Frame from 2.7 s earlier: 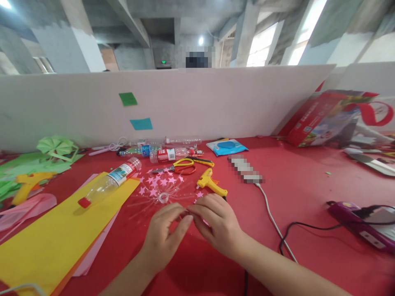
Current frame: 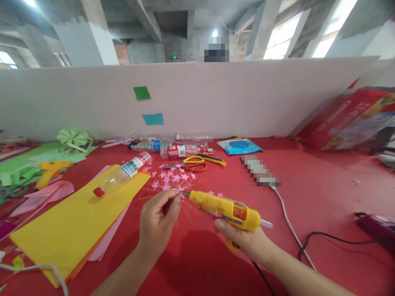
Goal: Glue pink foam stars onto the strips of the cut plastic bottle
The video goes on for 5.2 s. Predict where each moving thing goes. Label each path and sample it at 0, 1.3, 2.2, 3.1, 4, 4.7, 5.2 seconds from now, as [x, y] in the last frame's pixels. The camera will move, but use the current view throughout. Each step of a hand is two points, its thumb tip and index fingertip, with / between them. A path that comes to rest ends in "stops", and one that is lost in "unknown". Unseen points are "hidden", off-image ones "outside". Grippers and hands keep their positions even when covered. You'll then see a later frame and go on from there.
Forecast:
yellow hot glue gun with black cord: [225, 211] [225, 213] [222, 180] [225, 184] stops
pink foam star: [179, 193] [180, 192] [189, 203] [186, 193] [177, 198] [176, 195] [176, 194]
left hand: [178, 197]/[180, 199] [177, 196]/[179, 201] [186, 204]/[186, 217] [176, 201]/[176, 206] [169, 201]/[175, 194] [171, 197]/[177, 195] [171, 196]/[177, 197]
right hand: [213, 222]/[216, 220] [211, 221]/[206, 222] [219, 188]/[214, 184] [194, 193]/[189, 198] [183, 197]/[180, 204] [183, 195]/[179, 196] [182, 195]/[178, 196]

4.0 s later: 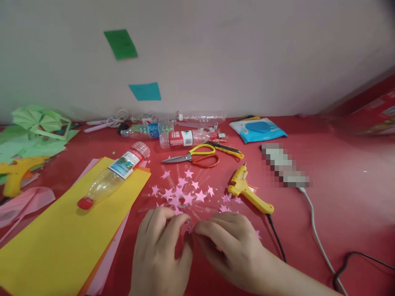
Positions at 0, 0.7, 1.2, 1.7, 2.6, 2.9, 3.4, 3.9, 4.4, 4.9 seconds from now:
pink foam star: [189, 227] [189, 224] [188, 222] hidden hidden [183, 219] hidden hidden hidden hidden
left hand: [178, 228]/[186, 219] [182, 228]/[190, 224] [181, 225]/[190, 225] [180, 221]/[185, 229] [180, 217]/[184, 221] [175, 215]/[180, 210] [141, 200]/[149, 196] [145, 194]/[149, 189] [145, 196]/[150, 191] [148, 198]/[154, 193]
right hand: [201, 233]/[195, 240] [199, 225]/[194, 228] [198, 224]/[191, 225] [198, 228]/[188, 226] [193, 224]/[186, 216] [196, 222]/[187, 215] [197, 236]/[188, 229] [181, 222]/[174, 214] [178, 219]/[178, 220] [188, 229]/[184, 217]

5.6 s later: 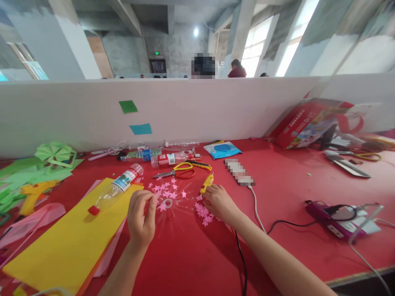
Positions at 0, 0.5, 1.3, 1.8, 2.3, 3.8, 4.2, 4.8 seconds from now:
yellow hot glue gun with black cord: [208, 183] [208, 183] [208, 183] [208, 183] [208, 183] hidden [213, 218] [212, 217]
pink foam star: hidden hidden [198, 210] [194, 219] [196, 219] [176, 205] stops
left hand: [153, 197]/[156, 199] [175, 209]/[182, 204] [191, 221]/[195, 216] [193, 217]/[196, 228] [191, 219]/[192, 231] [174, 209]/[175, 215] stops
right hand: [204, 201]/[204, 202] [196, 209]/[198, 213] [198, 207]/[199, 209] [199, 221]/[194, 222] [203, 204]/[203, 208] unknown

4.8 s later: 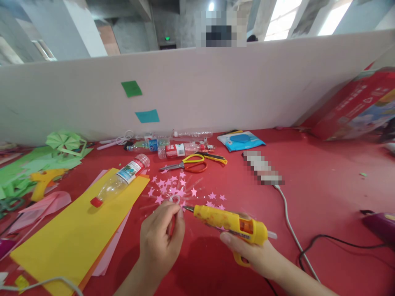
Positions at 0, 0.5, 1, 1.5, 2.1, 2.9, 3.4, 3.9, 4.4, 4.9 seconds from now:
yellow hot glue gun with black cord: [230, 224] [233, 209] [222, 186] stops
pink foam star: [182, 206] [189, 212] [190, 215] [187, 229] [186, 207] [186, 206] [185, 206] [185, 206] hidden hidden
left hand: [178, 212]/[183, 218] [183, 217]/[190, 221] [187, 213]/[188, 228] [190, 224]/[188, 231] [181, 207]/[183, 202] [180, 209]/[185, 206] [182, 210]/[186, 207] [181, 209]/[186, 206] stops
right hand: [220, 234]/[215, 224] [221, 209]/[228, 216] [224, 193]/[224, 185] [199, 226]/[193, 229] [194, 204]/[194, 209] [193, 207]/[192, 211] stops

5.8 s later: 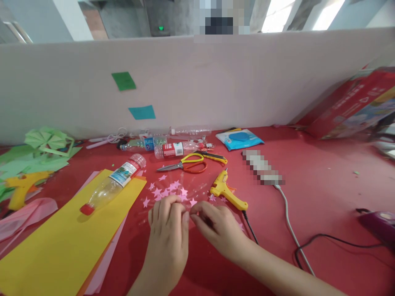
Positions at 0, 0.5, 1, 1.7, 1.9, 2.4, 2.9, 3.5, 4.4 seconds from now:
clear plastic bottle top cut into strips with pink stars: [172, 198] [174, 198] [176, 201] [174, 206] [174, 206] [174, 207] stops
left hand: [182, 214]/[187, 215] [182, 213]/[187, 214] [171, 211]/[177, 206] [156, 200]/[156, 197] [157, 200]/[158, 197] [157, 200]/[158, 198] [157, 195]/[151, 183] [163, 197]/[155, 177] [145, 194]/[143, 197]
right hand: [195, 214]/[192, 220] [195, 216]/[190, 220] [196, 214]/[189, 214] [188, 218]/[183, 215] [188, 219]/[184, 220] [196, 223]/[189, 218] [200, 204]/[193, 203] [200, 222]/[188, 218] [197, 193]/[192, 192]

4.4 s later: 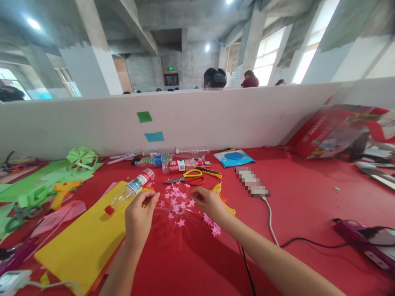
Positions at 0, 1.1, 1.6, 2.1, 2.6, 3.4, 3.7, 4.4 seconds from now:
yellow hot glue gun with black cord: [219, 194] [219, 194] [219, 194] [219, 194] [219, 194] [217, 197] [228, 187] [227, 206]
pink foam star: hidden hidden hidden [213, 211] [208, 217] [202, 216] [198, 212] [203, 212]
left hand: [158, 193]/[156, 197] [174, 198]/[172, 192] [188, 204]/[194, 198] [197, 218]/[205, 214] [208, 213]/[210, 230] [202, 217]/[203, 228] [197, 215]/[198, 222] [197, 215]/[202, 217]
right hand: [195, 199]/[192, 198] [214, 206]/[212, 206] [207, 221]/[209, 223] [215, 211]/[213, 214] [214, 219]/[210, 221] [220, 206]/[223, 203] [228, 195]/[221, 195] [215, 216]/[216, 218]

